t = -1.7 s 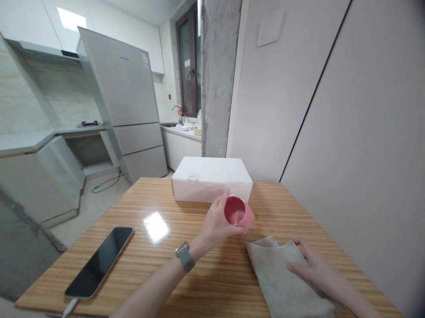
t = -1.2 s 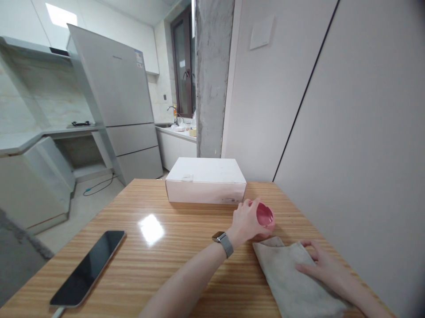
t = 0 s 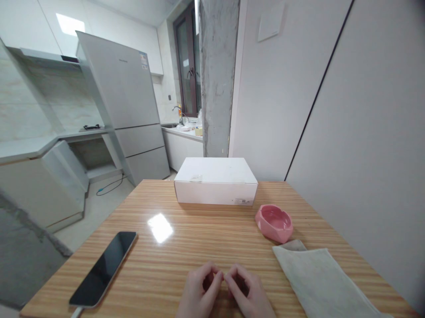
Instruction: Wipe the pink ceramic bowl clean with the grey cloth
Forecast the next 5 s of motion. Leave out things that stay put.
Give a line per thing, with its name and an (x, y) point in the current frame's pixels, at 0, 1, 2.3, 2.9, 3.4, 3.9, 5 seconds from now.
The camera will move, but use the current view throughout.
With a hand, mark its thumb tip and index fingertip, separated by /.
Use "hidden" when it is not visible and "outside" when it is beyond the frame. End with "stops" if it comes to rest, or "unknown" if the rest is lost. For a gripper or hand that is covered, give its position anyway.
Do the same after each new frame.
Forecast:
pink ceramic bowl: (274, 223) (274, 223) (274, 223) (274, 223) (278, 225) (220, 216) (171, 212)
left hand: (222, 272)/(221, 288) (222, 272)/(222, 287) (221, 273)/(222, 287) (220, 261)/(222, 275) (290, 239)/(270, 203) (229, 220)/(216, 200) (301, 278)/(287, 271)
right hand: (224, 274)/(227, 291) (221, 273)/(224, 289) (221, 272)/(225, 289) (224, 272)/(228, 289) (244, 264)/(246, 283) (241, 264)/(243, 285) unknown

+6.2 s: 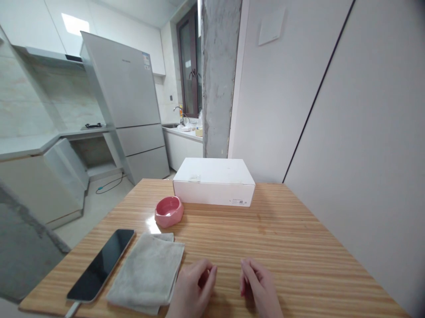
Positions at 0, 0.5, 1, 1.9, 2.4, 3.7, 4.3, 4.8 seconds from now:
right hand: (241, 259)/(243, 284) (232, 264)/(239, 288) stops

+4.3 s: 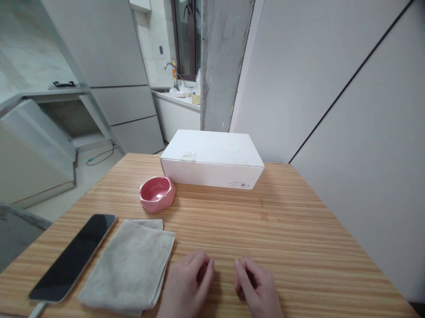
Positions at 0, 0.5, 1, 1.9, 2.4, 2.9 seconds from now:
pink ceramic bowl: (157, 194) (157, 194) (176, 196) (212, 200) stops
grey cloth: (129, 265) (129, 265) (129, 265) (129, 265) (129, 269) (169, 251)
right hand: (235, 262)/(240, 289) (233, 263)/(238, 288) (233, 262)/(237, 285) (234, 267)/(238, 292) (233, 265)/(238, 289) (227, 258)/(207, 261)

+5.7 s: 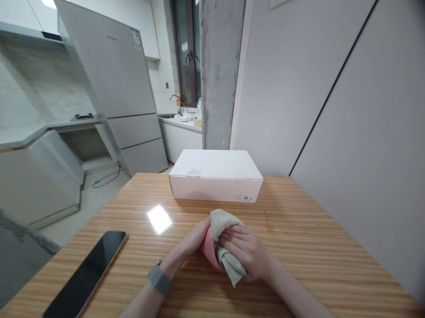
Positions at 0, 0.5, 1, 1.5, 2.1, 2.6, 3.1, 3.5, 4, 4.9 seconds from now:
grey cloth: (228, 243) (233, 234) (229, 240) (233, 235) (232, 234) (237, 230) (232, 232) (235, 231) (235, 233) (227, 251)
right hand: (230, 264)/(215, 242) (233, 255)/(219, 235) (232, 262)/(216, 245) (235, 257)/(220, 235) (234, 255)/(219, 234) (235, 247)/(223, 227) (231, 251)/(219, 231) (233, 250)/(221, 228) (236, 252)/(222, 233) (230, 267)/(214, 246)

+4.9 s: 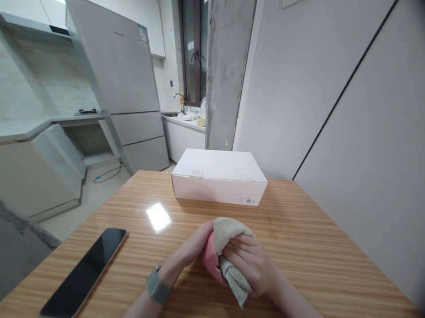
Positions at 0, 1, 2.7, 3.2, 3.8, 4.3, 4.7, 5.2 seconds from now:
pink ceramic bowl: hidden (216, 255) (209, 255) (218, 243) (220, 230) (226, 238) (220, 217) (229, 239)
grey cloth: (231, 256) (235, 253) (230, 260) (236, 243) (234, 220) (240, 225) (240, 218) (242, 219)
right hand: (233, 273)/(217, 250) (238, 283)/(220, 251) (229, 277)/(213, 255) (234, 261)/(221, 242) (241, 233)/(231, 213) (240, 221)/(230, 207) (242, 225)/(238, 206) (248, 221)/(234, 213)

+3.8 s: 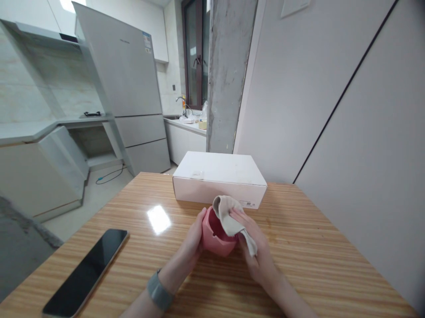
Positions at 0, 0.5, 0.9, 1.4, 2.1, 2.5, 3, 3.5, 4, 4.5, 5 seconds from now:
pink ceramic bowl: (219, 232) (225, 240) (220, 219) (228, 241) (222, 216) (230, 234) (222, 223) (229, 237) (221, 219) (228, 230) (225, 232)
grey cloth: (233, 222) (239, 227) (239, 221) (241, 222) (242, 220) (243, 219) (237, 219) (241, 218) (240, 218) (241, 218) (235, 214)
left hand: (210, 207)/(225, 209) (214, 212)/(224, 217) (209, 210)/(218, 207) (213, 213)/(227, 223) (212, 210)/(221, 209) (212, 212)/(230, 220) (213, 210)/(220, 207) (215, 216)/(231, 223) (214, 213)/(227, 214) (215, 215)/(229, 218) (212, 211)/(225, 212)
right hand: (239, 236)/(230, 215) (239, 223)/(229, 209) (241, 227)/(237, 209) (247, 223)/(233, 215) unknown

